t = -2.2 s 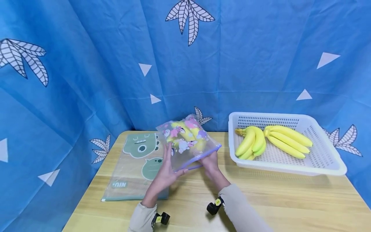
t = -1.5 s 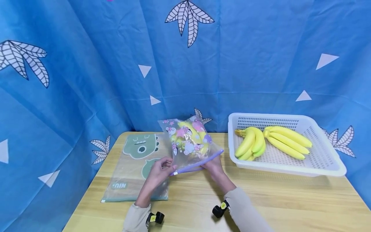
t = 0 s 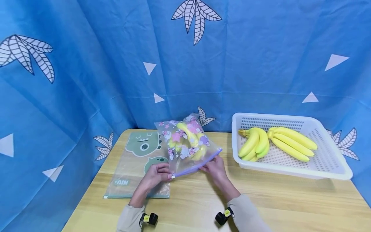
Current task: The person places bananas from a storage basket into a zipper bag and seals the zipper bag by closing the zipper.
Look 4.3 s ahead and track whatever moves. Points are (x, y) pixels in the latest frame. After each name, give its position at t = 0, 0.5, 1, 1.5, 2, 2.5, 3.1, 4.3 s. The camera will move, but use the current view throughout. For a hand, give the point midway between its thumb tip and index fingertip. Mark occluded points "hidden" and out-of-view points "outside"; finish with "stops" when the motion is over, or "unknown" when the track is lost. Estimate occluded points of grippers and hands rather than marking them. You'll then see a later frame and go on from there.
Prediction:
right hand: (201, 158) (199, 170) (177, 179) (175, 174) (173, 173) (173, 173) (176, 172) (186, 166)

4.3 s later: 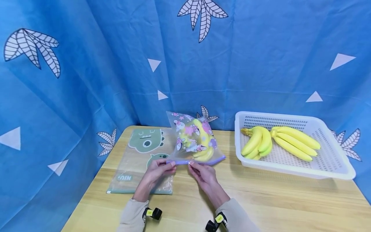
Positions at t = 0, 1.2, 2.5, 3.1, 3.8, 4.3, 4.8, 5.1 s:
left hand: (172, 165) (177, 162) (172, 161) (168, 161) (188, 162) (190, 160) (189, 160) (197, 163)
right hand: (189, 164) (189, 165) (210, 163) (206, 164) (204, 164) (203, 162) (210, 163) (219, 167)

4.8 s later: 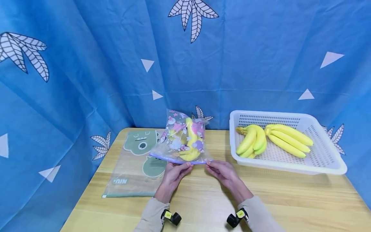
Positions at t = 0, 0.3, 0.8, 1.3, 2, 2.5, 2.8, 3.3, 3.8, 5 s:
pink patterned zipper bag with purple zip, containing bananas: (184, 139) (192, 140) (204, 141) (208, 139) stops
clear zipper bag with green cartoon print: (139, 162) (139, 162) (139, 162) (139, 162) (139, 162) (139, 162) (141, 161) (148, 160) (148, 160) (162, 163)
left hand: (185, 161) (192, 164) (205, 165) (197, 170) (158, 181) (142, 187) (143, 180) (148, 161) (137, 157) (163, 157)
right hand: (206, 163) (215, 167) (228, 168) (231, 169) (235, 172) (222, 169) (219, 168) (208, 164) (189, 169) (179, 163)

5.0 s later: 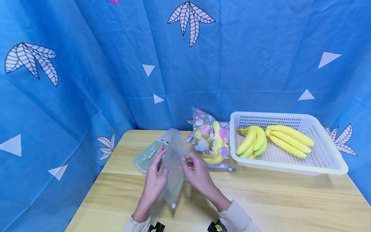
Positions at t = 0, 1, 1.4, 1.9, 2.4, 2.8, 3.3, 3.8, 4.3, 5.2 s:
clear zipper bag with green cartoon print: (162, 163) (165, 155) (170, 150) (177, 147) (174, 139) (163, 142) (171, 141) (170, 142) (173, 143) (170, 145)
left hand: (164, 158) (171, 136) (155, 135) (171, 137) (152, 134) (141, 132) (153, 128) (152, 130) (158, 128) (156, 127)
right hand: (180, 164) (192, 149) (197, 151) (186, 134) (199, 134) (187, 142) (205, 133) (247, 130) (250, 127) (245, 136)

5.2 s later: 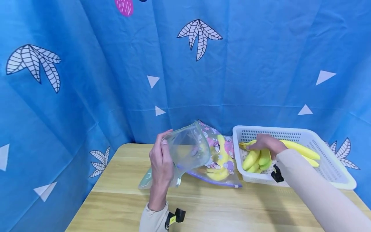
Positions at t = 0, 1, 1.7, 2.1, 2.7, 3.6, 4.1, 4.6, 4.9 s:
clear zipper bag with green cartoon print: (179, 156) (177, 157) (180, 157) (181, 158) (178, 163) (170, 172) (171, 171) stops
large banana bunch with green tips: (257, 157) (257, 149) (259, 134) (249, 136) (209, 143) (193, 167) (193, 166) (194, 163) (191, 160)
left hand: (165, 136) (166, 138) (169, 138) (171, 139) (171, 140) (174, 141) stops
right hand: (251, 149) (263, 136) (276, 123) (266, 123) (228, 135) (201, 161) (202, 158) (203, 162) (198, 161)

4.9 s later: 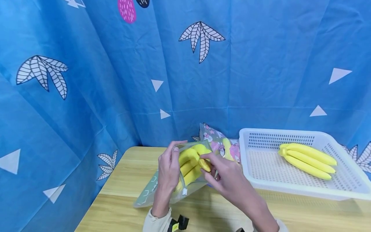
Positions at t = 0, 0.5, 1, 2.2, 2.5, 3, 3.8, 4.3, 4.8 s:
clear zipper bag with green cartoon print: (176, 175) (177, 178) (179, 179) (164, 150) (164, 151) (164, 153) (170, 158) (175, 163) (176, 164)
large banana bunch with green tips: (191, 166) (189, 172) (180, 181) (164, 164) (163, 165) (163, 166) (168, 171) stops
small yellow banana bunch: (308, 160) (308, 160) (308, 160) (305, 157) (305, 158) (297, 158) (310, 164) (294, 156) (295, 146)
left hand: (179, 145) (181, 145) (171, 144) (142, 113) (144, 114) (143, 115) (157, 124) (168, 132) (170, 135)
right hand: (200, 167) (198, 161) (219, 152) (294, 148) (285, 145) (280, 150) (293, 148) (301, 138) (306, 130)

